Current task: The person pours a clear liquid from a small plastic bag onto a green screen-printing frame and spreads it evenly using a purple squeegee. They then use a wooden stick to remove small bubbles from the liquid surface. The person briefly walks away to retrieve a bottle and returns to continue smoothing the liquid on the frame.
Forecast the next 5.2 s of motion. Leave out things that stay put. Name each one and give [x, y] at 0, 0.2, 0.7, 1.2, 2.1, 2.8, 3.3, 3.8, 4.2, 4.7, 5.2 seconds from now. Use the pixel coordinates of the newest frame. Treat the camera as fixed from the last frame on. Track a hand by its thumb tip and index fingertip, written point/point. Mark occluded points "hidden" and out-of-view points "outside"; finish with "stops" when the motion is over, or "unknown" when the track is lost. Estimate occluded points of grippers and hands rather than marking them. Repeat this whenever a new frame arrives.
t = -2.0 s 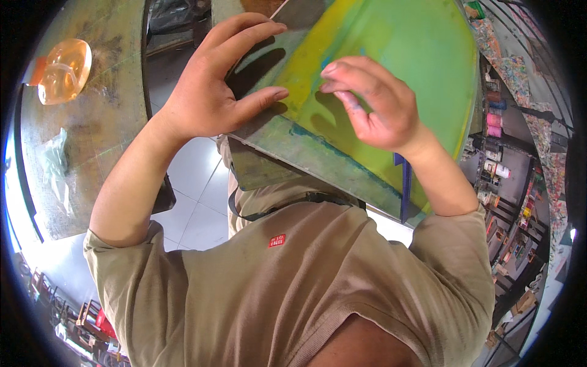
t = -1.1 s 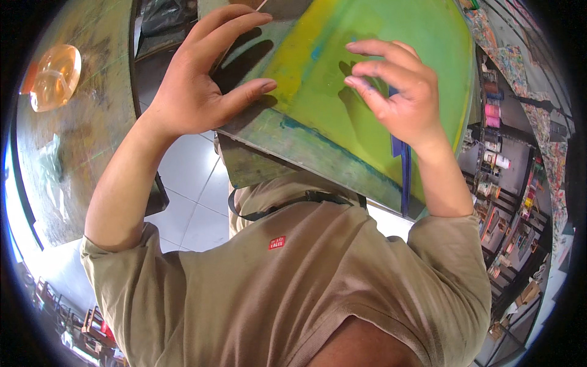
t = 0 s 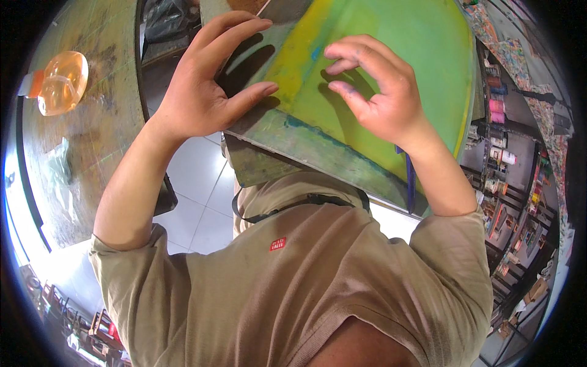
right hand: [332, 86]/[333, 69] [324, 87]/[331, 78] [336, 91]/[322, 81] [335, 90]/[315, 85] [342, 89]/[312, 82] [350, 79]/[334, 66] [354, 100]/[370, 94] [392, 92]/[398, 59] [389, 112]/[403, 69] [399, 103]/[396, 66] [397, 98]/[394, 64]

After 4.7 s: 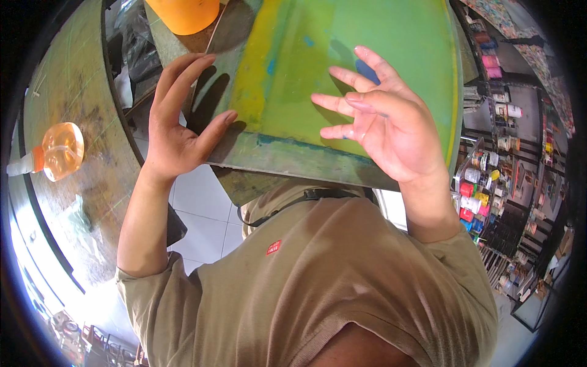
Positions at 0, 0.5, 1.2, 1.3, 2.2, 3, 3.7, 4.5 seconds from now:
green screen-printing frame: [341, 60] [341, 60] [341, 60] [341, 60] [362, 77] [367, 54] [355, 28] [392, 49]
right hand: [357, 96]/[357, 54] [353, 91]/[353, 53] [400, 92]/[384, 55] [420, 103]/[413, 74] [446, 171]/[447, 169] [443, 170]/[442, 168] [456, 148]/[468, 147] [414, 250]/[434, 246]

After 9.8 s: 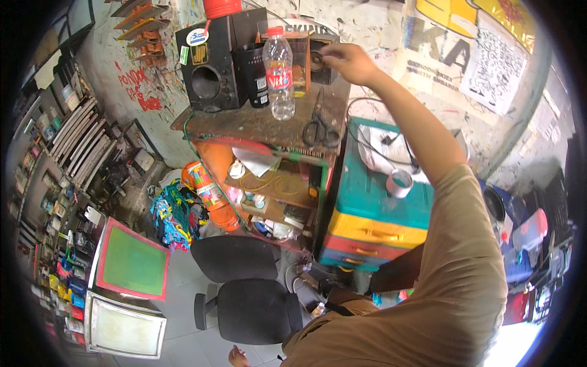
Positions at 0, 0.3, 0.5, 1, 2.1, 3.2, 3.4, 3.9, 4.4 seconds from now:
left hand: [231, 345]/[235, 347] [242, 329]/[242, 330] [246, 357]/[243, 358] [253, 345]/[247, 345] [267, 127]/[266, 122] [271, 130]/[269, 122] [273, 128]/[270, 118] [276, 125]/[272, 117] [278, 124]/[273, 116]
right hand: [327, 59]/[324, 54] [286, 48]/[285, 51] [277, 46]/[279, 51] [274, 52]/[276, 55] [256, 76]/[254, 78] [255, 75]/[253, 85] [255, 74]/[254, 84] [260, 70]/[261, 74] [264, 67]/[264, 70]

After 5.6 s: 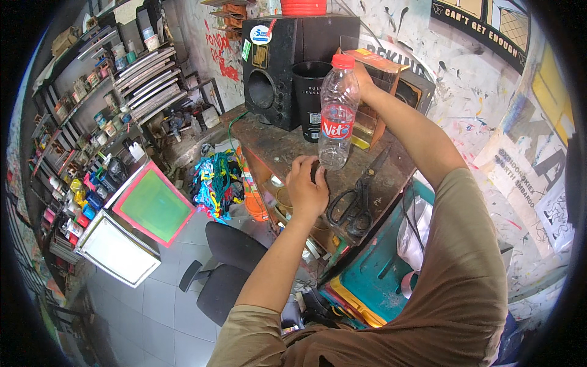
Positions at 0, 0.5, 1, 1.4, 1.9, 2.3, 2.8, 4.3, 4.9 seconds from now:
left hand: [321, 170]/[316, 159] [325, 158]/[317, 152] [192, 297]/[185, 287] outside/[102, 363] unknown
right hand: [335, 81]/[339, 78] [378, 32]/[376, 27] [224, 192]/[222, 176] [95, 361]/[91, 356] unknown

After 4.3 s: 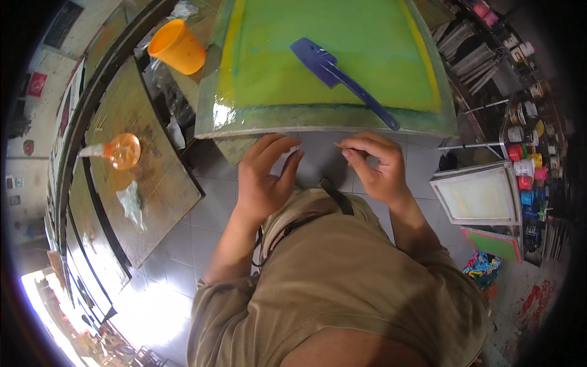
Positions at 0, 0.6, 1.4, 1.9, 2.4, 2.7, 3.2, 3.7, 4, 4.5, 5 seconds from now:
thin wooden stick: [341, 146] [316, 115] [287, 84] [286, 83] [284, 82] [284, 75] [284, 75] [292, 84] [288, 84] [286, 88] [287, 91]
left hand: [298, 156]/[298, 142] [231, 82]/[233, 65] [244, 98]/[240, 83] [243, 98]/[239, 83] unknown
right hand: [347, 153]/[344, 146] [385, 134]/[386, 124] [299, 88]/[295, 83] [299, 84]/[295, 79] [299, 84]/[292, 80] [292, 79]/[288, 75] [287, 78]/[277, 79] [284, 92]/[282, 83] [282, 93]/[282, 85] [278, 97]/[280, 89] [278, 98]/[278, 91]

